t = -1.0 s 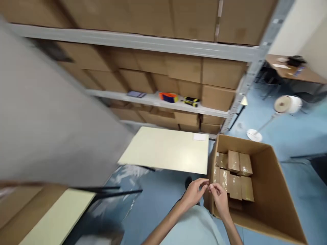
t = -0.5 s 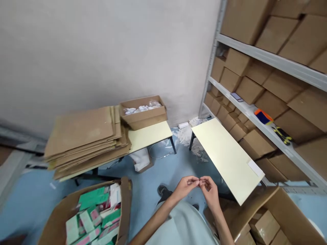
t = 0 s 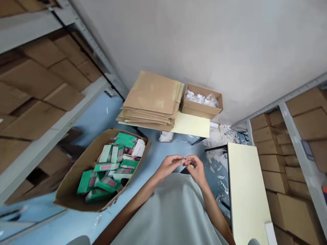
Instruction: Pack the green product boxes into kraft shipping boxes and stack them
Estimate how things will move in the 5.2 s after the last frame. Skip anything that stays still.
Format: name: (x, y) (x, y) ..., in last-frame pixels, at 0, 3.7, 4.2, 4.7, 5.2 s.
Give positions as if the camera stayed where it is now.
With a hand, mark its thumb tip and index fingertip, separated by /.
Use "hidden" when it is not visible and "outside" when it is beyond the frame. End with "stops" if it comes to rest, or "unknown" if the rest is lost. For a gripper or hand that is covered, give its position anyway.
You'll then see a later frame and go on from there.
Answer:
green product box: hidden (102, 170) (188, 150) (236, 167) (257, 167)
left hand: (186, 160)/(186, 162) (100, 180)/(89, 179) (175, 148)/(177, 141) (241, 159)/(239, 154) (271, 166)/(267, 162)
right hand: (185, 162)/(185, 160) (110, 158)/(117, 155) (200, 155)/(200, 155) (238, 179)/(233, 178) (254, 174)/(248, 174)

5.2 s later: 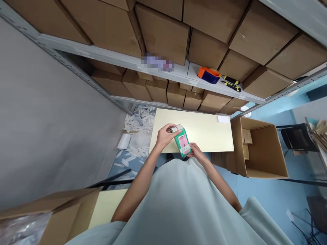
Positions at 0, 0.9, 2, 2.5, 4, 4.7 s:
green product box: (182, 141) (191, 119) (190, 125) (184, 125) (176, 127) (178, 128)
left hand: (181, 131)/(176, 127) (184, 128)/(186, 126) (184, 134)/(182, 130) (184, 138)/(175, 130) (167, 137)/(171, 136) (163, 133)/(167, 135)
right hand: (188, 143)/(188, 146) (194, 126)/(188, 129) (199, 114)/(196, 113) (189, 116)/(194, 112) (185, 117)/(186, 111) (187, 118)/(187, 114)

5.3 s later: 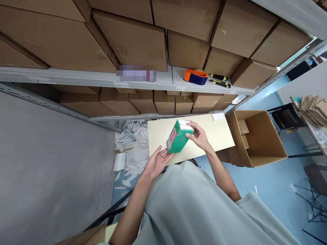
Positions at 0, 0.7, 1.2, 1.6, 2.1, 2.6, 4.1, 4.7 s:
green product box: (179, 137) (173, 145) (175, 140) (173, 145) (171, 137) (156, 151) (158, 130) (158, 130)
left hand: (163, 145)/(169, 147) (158, 141)/(167, 143) (166, 144)/(164, 143) (169, 139)/(167, 139) (153, 141)/(153, 141) unknown
right hand: (186, 135)/(185, 126) (176, 153)/(171, 146) (184, 127)/(184, 133) (176, 147)/(172, 149) (184, 130)/(184, 130) (159, 161)/(154, 161) (163, 144)/(162, 139) (160, 204)/(157, 203)

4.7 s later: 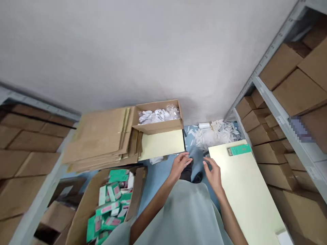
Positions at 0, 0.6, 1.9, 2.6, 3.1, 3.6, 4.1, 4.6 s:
kraft shipping box: (97, 134) (97, 134) (74, 138) (116, 121) (226, 177) (270, 217) outside (278, 244)
left hand: (190, 154)/(189, 154) (120, 166)/(124, 164) (71, 159)/(75, 159) (93, 156)/(98, 151) (211, 168)/(210, 163) (264, 197)/(258, 183) (278, 217)/(277, 213) (265, 213)/(273, 212)
right hand: (205, 161)/(203, 159) (140, 168)/(140, 168) (82, 149)/(98, 150) (112, 170)/(128, 164) (250, 232)/(256, 229) outside outside outside

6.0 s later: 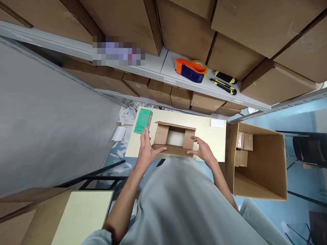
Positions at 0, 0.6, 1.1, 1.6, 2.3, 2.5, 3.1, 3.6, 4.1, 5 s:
kraft shipping box: (175, 140) (179, 135) (174, 133) (184, 140) (182, 139) (179, 137) stops
orange and blue tape dispenser: (191, 70) (191, 70) (191, 70) (191, 70) (191, 70) (191, 70) (187, 69) (183, 126) (181, 139) (186, 154)
left hand: (167, 146)/(147, 127) (165, 132)/(165, 131) (162, 127)/(162, 125) (173, 136)/(174, 133) (174, 131)/(174, 129) (183, 102)/(184, 97) (184, 97)/(185, 90) (175, 140)/(174, 136) (159, 147)/(158, 133) (167, 156)/(173, 155)
right hand: (186, 151)/(190, 137) (196, 136)/(196, 131) (187, 133)/(188, 130) (199, 141)/(199, 139) (193, 132)/(197, 131) (194, 94)/(197, 89) (190, 80)/(190, 72) (176, 139)/(177, 129) (176, 152)/(177, 145) (189, 162)/(189, 160)

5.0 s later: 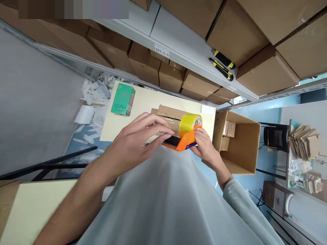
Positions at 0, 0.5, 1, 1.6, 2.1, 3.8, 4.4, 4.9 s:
orange and blue tape dispenser: (184, 135) (182, 136) (173, 137) (182, 120) (180, 118) hidden (210, 129) (204, 127)
left hand: (169, 134)/(173, 134) (169, 142)/(173, 142) (157, 127)/(156, 129) (154, 112)/(151, 116) (154, 112)/(152, 116) (160, 117)/(159, 118) stops
right hand: (185, 144)/(184, 142) (185, 147)/(185, 144) (172, 144)/(181, 143) (180, 122)/(189, 125) (176, 120)/(188, 123) unknown

